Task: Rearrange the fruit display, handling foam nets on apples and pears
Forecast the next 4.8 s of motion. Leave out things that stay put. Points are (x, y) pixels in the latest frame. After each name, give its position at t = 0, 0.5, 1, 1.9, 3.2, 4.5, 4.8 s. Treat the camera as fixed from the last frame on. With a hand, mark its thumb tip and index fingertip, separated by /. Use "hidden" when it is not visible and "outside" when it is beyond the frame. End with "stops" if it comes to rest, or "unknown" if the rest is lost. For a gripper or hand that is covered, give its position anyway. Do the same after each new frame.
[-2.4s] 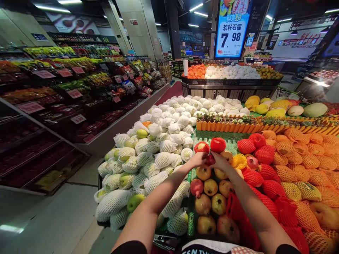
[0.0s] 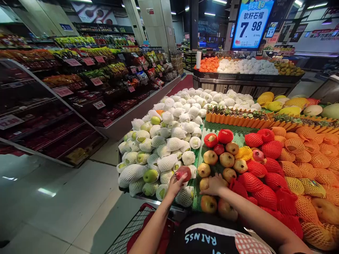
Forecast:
pink pomegranate: (183, 174) (180, 187) (179, 190) (181, 175) (179, 168) stops
yellow-brown round fruit: (204, 170) (204, 170) (204, 170) (204, 170) (204, 170) (205, 153) (206, 155)
yellow-brown round fruit: (204, 184) (202, 187) (202, 187) (200, 184) (203, 185) (207, 166) (205, 167)
orange-brown round fruit: (209, 204) (209, 204) (205, 202) (206, 204) (200, 202) (203, 203) (203, 203)
left hand: (186, 173)/(186, 174) (183, 187)/(180, 188) (179, 191)/(180, 196) (185, 180)/(179, 169) (204, 187)/(201, 178) (206, 176)/(207, 164) (206, 172)/(204, 165)
right hand: (203, 194)/(207, 185) (202, 193)/(208, 190) (202, 211)/(207, 202) (198, 193)/(204, 180) (200, 215)/(204, 197) (210, 157)/(203, 151) (213, 161)/(203, 150)

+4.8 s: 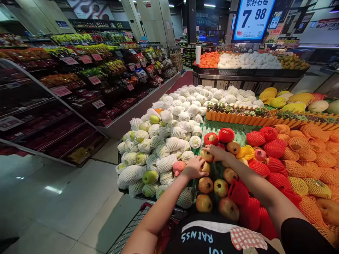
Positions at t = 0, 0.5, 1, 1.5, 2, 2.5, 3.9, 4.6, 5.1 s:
large red-green pomegranate: (229, 209) (229, 209) (229, 209) (228, 209) (221, 207) stops
tan round fruit: (228, 161) (228, 161) (228, 161) (228, 161) (228, 161) (228, 161) (226, 161) (224, 168) (224, 168)
small brown round fruit: (230, 176) (230, 176) (230, 176) (230, 176) (230, 176) (230, 176) (238, 166) (233, 155) (234, 159)
left hand: (206, 173)/(205, 165) (220, 200)/(224, 185) (217, 201)/(226, 185) (220, 196)/(228, 177) (218, 195)/(221, 182) (223, 187)/(224, 176) (220, 169)/(229, 158) (213, 160)/(216, 156) (224, 156)/(228, 148)
right hand: (214, 161)/(203, 150) (241, 198)/(237, 190) (256, 198)/(252, 192) (227, 220)/(234, 206) (218, 216)/(225, 203) (229, 196)/(231, 196) (234, 168)/(241, 166) (226, 158)/(238, 152) (229, 160)/(238, 155)

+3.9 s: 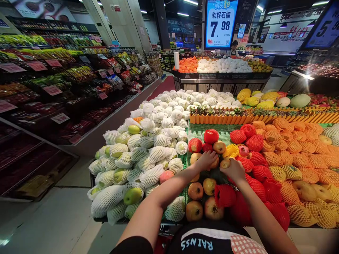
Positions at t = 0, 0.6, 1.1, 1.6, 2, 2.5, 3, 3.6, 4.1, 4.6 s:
tan round fruit: (214, 162) (212, 169) stops
small brown round fruit: (225, 165) (219, 155) (221, 158) (224, 157) (217, 155) (210, 152) (210, 153) stops
left hand: (209, 170)/(217, 158) (201, 163)/(203, 158) (211, 157)/(215, 148) unknown
right hand: (221, 167)/(227, 164) (213, 158)/(223, 152) (216, 161)/(224, 154) (221, 160)/(229, 154) (212, 158)/(219, 150) (212, 157)/(206, 150) (212, 160)/(207, 151) (206, 157)/(207, 151) (233, 195)/(232, 184) (227, 207)/(229, 184)

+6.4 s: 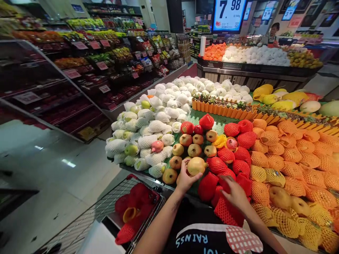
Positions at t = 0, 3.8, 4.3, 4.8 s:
yellow round fruit: (196, 167) (199, 190) stops
bunch of red foam nets: (228, 206) hidden hidden (235, 244)
small red netted fruit: hidden (205, 173) (201, 174) (197, 174)
left hand: (201, 173)/(192, 161) (199, 181)/(207, 170) (198, 179)/(204, 175) outside/(251, 224)

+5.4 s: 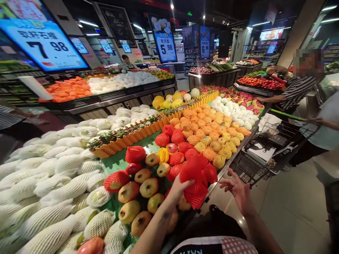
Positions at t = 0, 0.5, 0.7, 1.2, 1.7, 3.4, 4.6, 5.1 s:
pink pomegranate: (91, 247) (91, 247) (91, 247) (91, 247) (82, 249) (165, 179) (168, 178) (168, 178)
bunch of red foam nets: (195, 180) outside outside outside outside hidden hidden hidden
yellow-green round fruit: hidden hidden hidden (175, 171) (175, 171) (182, 161) (185, 152) (189, 161)
red foam net: (175, 171) (175, 171) (175, 171) (175, 171) (175, 171) (182, 160) (187, 149) (192, 155)
right hand: (246, 181)/(226, 169) (189, 162)/(187, 161) (184, 159)/(183, 158) (188, 164)/(188, 163) (182, 188)/(181, 182) (181, 167)/(183, 154) unknown

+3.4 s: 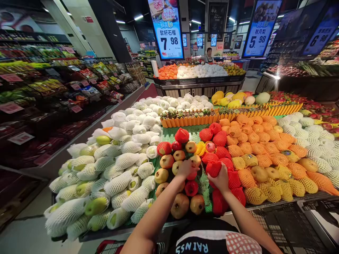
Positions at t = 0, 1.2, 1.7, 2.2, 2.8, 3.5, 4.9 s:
yellow-green round fruit: (214, 169) (223, 168) (222, 180) (206, 185) (209, 195) (211, 198) (198, 204)
red foam net: (214, 169) (226, 164) (228, 174) (221, 201) (220, 200) (227, 201) (232, 194)
left hand: (197, 166)/(191, 161) (211, 170)/(213, 167) (227, 188)/(220, 168) (208, 196)/(204, 178) (206, 207)/(211, 187) (212, 209)/(215, 192) (223, 202)/(225, 202)

